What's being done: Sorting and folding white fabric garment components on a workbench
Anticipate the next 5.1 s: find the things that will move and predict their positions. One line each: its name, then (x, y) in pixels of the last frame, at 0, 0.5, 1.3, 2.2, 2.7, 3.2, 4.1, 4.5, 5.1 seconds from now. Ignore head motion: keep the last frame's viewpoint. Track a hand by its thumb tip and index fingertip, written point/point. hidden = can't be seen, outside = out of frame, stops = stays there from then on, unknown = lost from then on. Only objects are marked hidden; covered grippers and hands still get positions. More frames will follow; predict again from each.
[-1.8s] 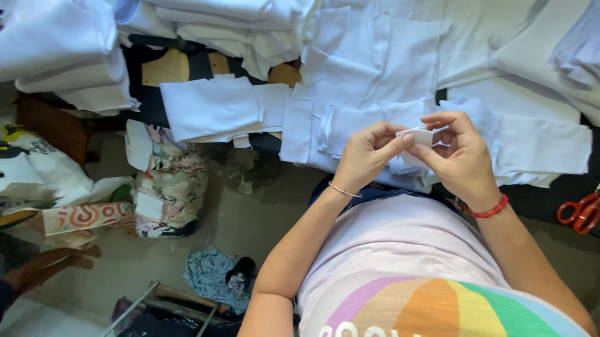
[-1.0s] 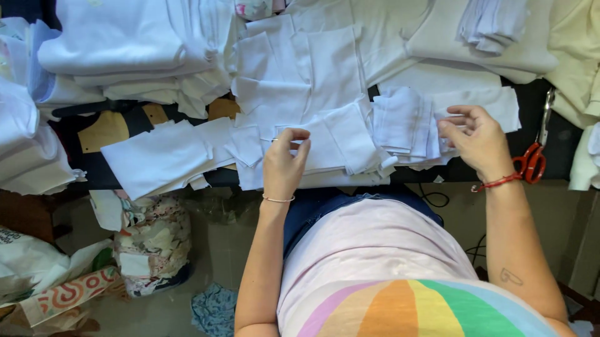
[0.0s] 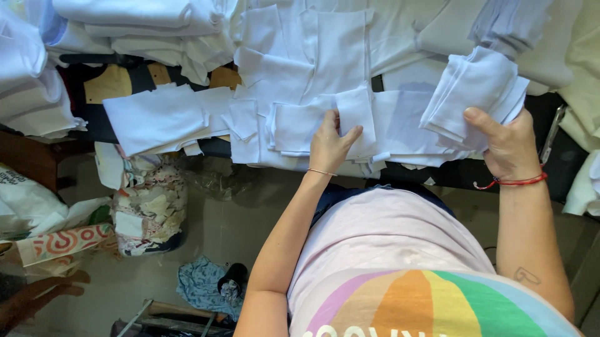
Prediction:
stack of folded white fabric: (473, 96) (401, 124) (431, 131) (494, 114) (505, 115) (519, 116) (578, 58) (535, 64) (535, 64)
long white fabric strip: (394, 122) (363, 126) (363, 126) (363, 126) (363, 126) (363, 126) (402, 121) (406, 119) (390, 123)
folded white fabric panel: (155, 119) (155, 119) (155, 119) (155, 119) (89, 118) (157, 122) stops
left hand: (359, 129)/(344, 125) (399, 149)/(385, 107) (396, 168)/(419, 118) (268, 154)/(259, 154) (71, 137)/(77, 133) (208, 142)/(205, 134) (291, 145)/(283, 150) (345, 162)/(339, 163) (286, 153)/(270, 142)
right hand: (465, 114)/(480, 85) (412, 137)/(402, 121) (444, 143)/(437, 117) (531, 125)/(526, 116) unknown

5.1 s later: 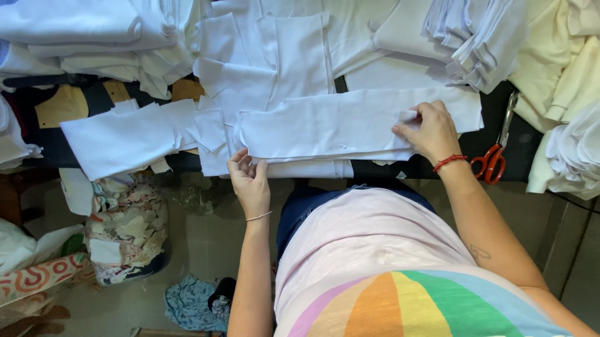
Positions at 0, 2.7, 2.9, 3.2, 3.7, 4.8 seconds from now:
long white fabric strip: (358, 124) (372, 122) (377, 122) (367, 123) (387, 122) (348, 155)
left hand: (262, 162)/(244, 153) (270, 159)/(265, 161) (270, 157)/(263, 154) (271, 156)/(265, 152) (299, 162)/(288, 166) (151, 225)/(156, 203)

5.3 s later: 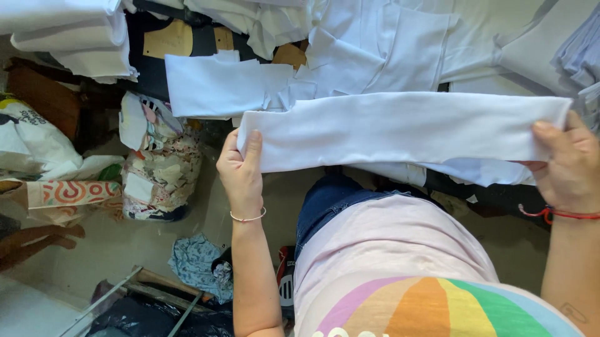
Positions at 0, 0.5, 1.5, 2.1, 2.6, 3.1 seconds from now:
small white fabric pieces: (298, 93) (298, 93) (294, 88) (408, 112) (591, 145) (598, 144)
long white fabric strip: (403, 129) (428, 135) (472, 124) (564, 143) outside outside
left hand: (255, 132)/(258, 136) (436, 181)/(441, 147) (302, 101)/(287, 103) (414, 117)/(414, 86) (589, 152)/outside (552, 161)/(593, 116)
right hand: (536, 125)/(540, 109) (483, 138)/(481, 136) (506, 120)/(500, 105) unknown

